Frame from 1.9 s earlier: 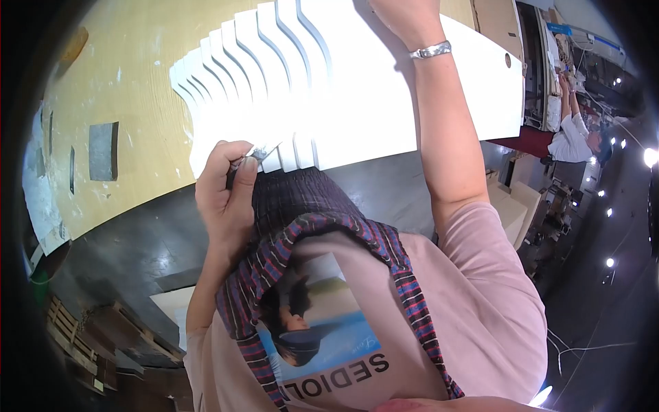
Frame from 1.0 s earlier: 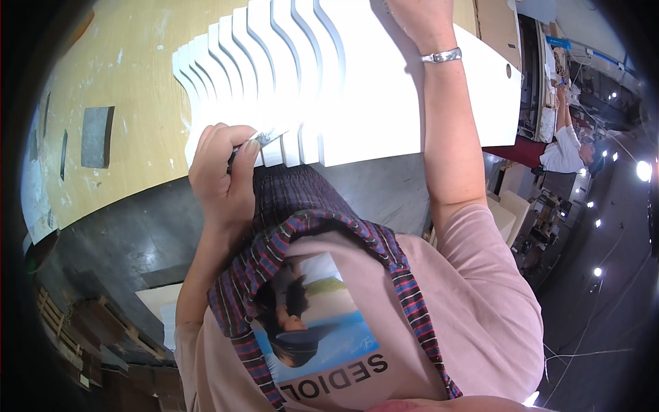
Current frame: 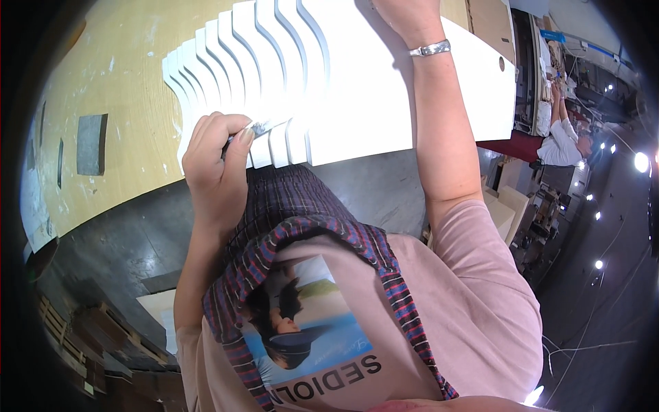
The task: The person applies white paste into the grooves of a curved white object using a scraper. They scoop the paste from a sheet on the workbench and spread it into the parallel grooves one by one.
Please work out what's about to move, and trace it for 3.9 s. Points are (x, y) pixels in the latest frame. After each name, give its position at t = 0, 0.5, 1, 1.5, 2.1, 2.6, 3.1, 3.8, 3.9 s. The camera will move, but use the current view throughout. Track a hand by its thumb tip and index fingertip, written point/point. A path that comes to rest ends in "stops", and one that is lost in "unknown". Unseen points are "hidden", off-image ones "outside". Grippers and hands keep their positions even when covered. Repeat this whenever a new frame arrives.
small metal scraper: (261, 129) (256, 137) (260, 162) (262, 166) (263, 164) (271, 166) (272, 167) (273, 155) (273, 156)
left hand: (244, 134)/(246, 132) (238, 143)/(238, 142) (245, 169)/(243, 170) (249, 175)/(249, 174) (247, 176)/(248, 172) (261, 178)/(264, 174) (260, 178)/(260, 174) (263, 160)/(260, 156) (263, 161)/(260, 157)

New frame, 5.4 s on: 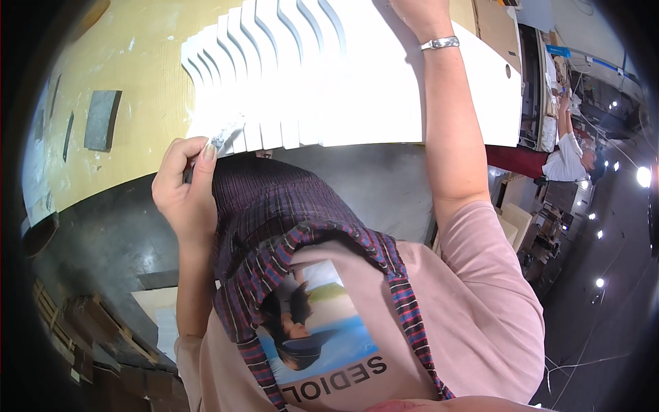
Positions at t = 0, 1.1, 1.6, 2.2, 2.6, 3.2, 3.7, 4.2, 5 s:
small metal scraper: (223, 138) (218, 144) (221, 144) (223, 145) (225, 128) (232, 120) (237, 114) (241, 98) (253, 78)
left hand: (210, 148)/(206, 149) (206, 146)/(205, 149) (208, 145)/(208, 146) (210, 145)/(212, 146) (213, 130)/(216, 131) (218, 123)/(220, 126) (223, 113)/(225, 117) (228, 100)/(230, 102) (239, 83)/(240, 84)

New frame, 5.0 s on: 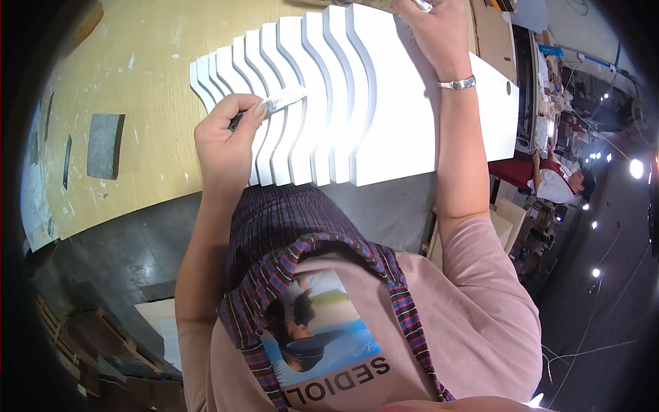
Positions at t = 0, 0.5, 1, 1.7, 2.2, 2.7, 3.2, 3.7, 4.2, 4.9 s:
small metal scraper: (275, 103) (274, 102) (277, 99) (282, 90) (283, 85) (267, 65) (264, 58) (297, 66) (298, 62) (294, 57)
left hand: (261, 108)/(261, 109) (253, 115)/(258, 110) (258, 116)/(266, 93) (261, 104)/(268, 84) (259, 100)/(267, 80) (245, 85)/(251, 61) (243, 78)/(249, 54) (271, 84)/(282, 60) (274, 80)/(284, 57) (273, 75)/(284, 52)

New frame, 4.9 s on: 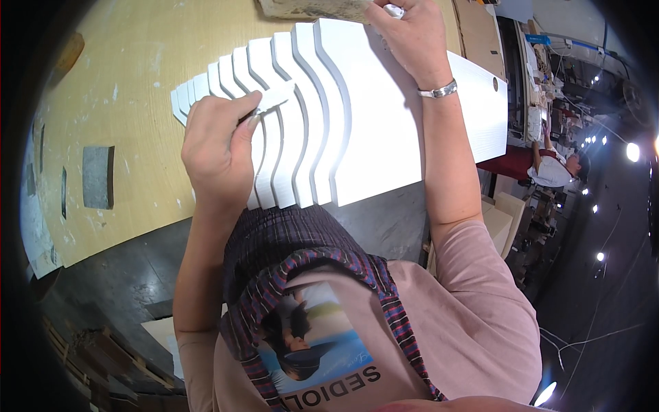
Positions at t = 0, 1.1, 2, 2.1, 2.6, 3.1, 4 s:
small metal scraper: (269, 101) (282, 131) (275, 105) (280, 111) (282, 109) (255, 127) (253, 117)
left hand: (251, 121)/(258, 98) (258, 141)/(268, 125) (253, 124)/(259, 105) (254, 126)/(261, 107) (253, 124)/(262, 102) (233, 145)/(240, 126) (231, 131)/(237, 113)

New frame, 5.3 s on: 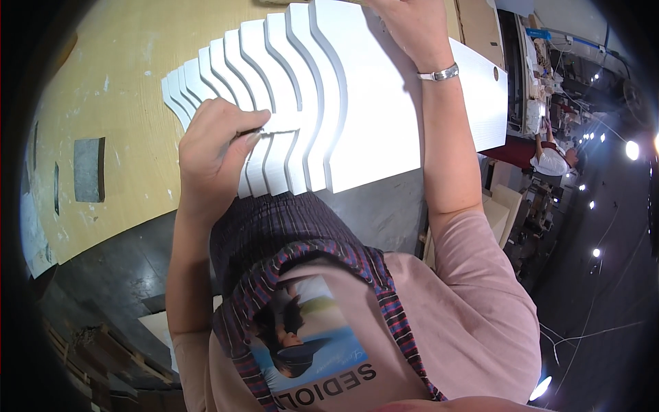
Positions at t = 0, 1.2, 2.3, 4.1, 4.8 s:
small metal scraper: (278, 124) (274, 138) (310, 137) (272, 177) (275, 174)
left hand: (251, 136)/(261, 117) (243, 148)/(255, 129) (265, 143)/(288, 130) (240, 191)/(254, 173) (239, 191)/(260, 172)

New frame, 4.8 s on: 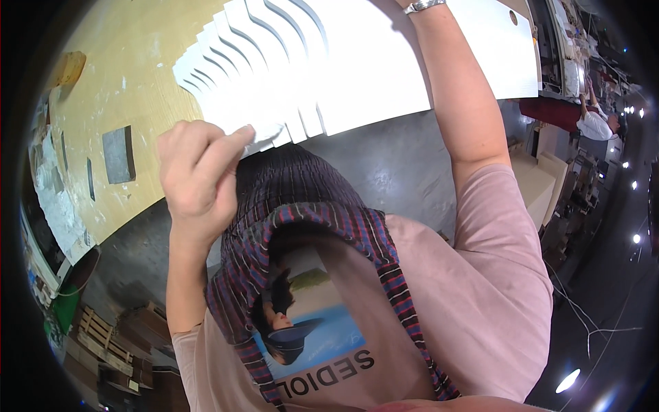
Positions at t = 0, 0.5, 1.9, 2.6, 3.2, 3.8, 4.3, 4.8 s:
small metal scraper: (264, 133) (260, 112) (227, 128) (236, 114) (233, 86) (234, 114) (241, 111) (233, 97)
left hand: (233, 153)/(247, 132) (228, 131)/(246, 112) (207, 144)/(211, 123) (205, 128)/(220, 110) (205, 101)/(218, 85) (212, 125)/(219, 112) (210, 118)/(221, 111) (206, 104)/(218, 94)

